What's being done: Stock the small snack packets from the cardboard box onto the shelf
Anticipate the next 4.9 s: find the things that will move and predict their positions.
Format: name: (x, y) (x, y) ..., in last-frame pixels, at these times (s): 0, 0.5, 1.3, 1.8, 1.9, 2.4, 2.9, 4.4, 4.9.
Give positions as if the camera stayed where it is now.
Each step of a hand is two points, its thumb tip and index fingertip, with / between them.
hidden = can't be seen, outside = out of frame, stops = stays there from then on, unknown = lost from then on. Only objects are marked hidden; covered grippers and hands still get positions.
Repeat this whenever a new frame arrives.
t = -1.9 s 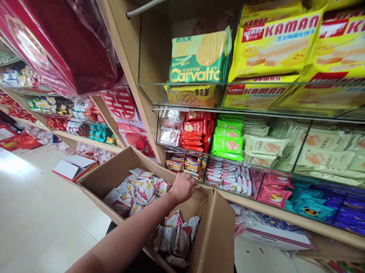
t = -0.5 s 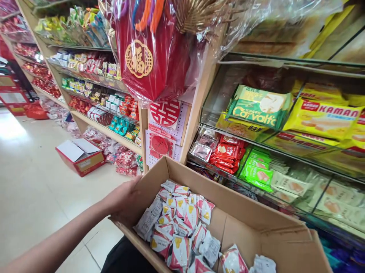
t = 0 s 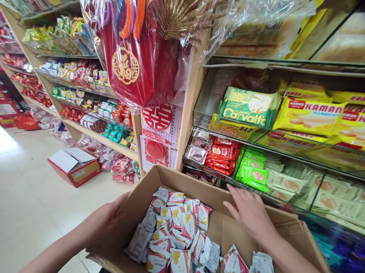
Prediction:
open brown cardboard box: (200, 231) (195, 228) (205, 233) (200, 229) (202, 228) (192, 223) (178, 217) (203, 243) (203, 243)
bunch of white and pink snack packets: hidden hidden hidden hidden hidden hidden hidden (213, 234) (216, 225)
left hand: (125, 210)/(134, 193) (127, 205)/(134, 192) (112, 232)/(121, 210) unknown
right hand: (229, 203)/(228, 192) (217, 196)/(219, 200) (249, 238)/(244, 222) (230, 220)/(227, 209) (230, 219)/(227, 209) (209, 187)/(206, 180) (206, 185)/(199, 178) (220, 219)/(215, 221) (221, 221)/(224, 212)

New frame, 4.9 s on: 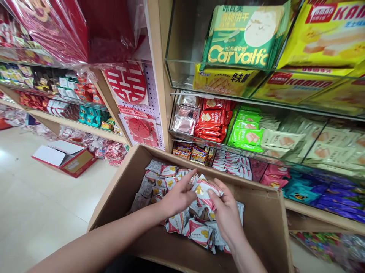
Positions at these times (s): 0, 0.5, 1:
bunch of white and pink snack packets: (206, 193) (202, 194) (200, 199)
left hand: (196, 192)/(202, 175) (197, 179)/(194, 188) (204, 182)/(196, 190)
right hand: (210, 189)/(214, 179) (218, 186)/(210, 190) (213, 192)/(210, 188)

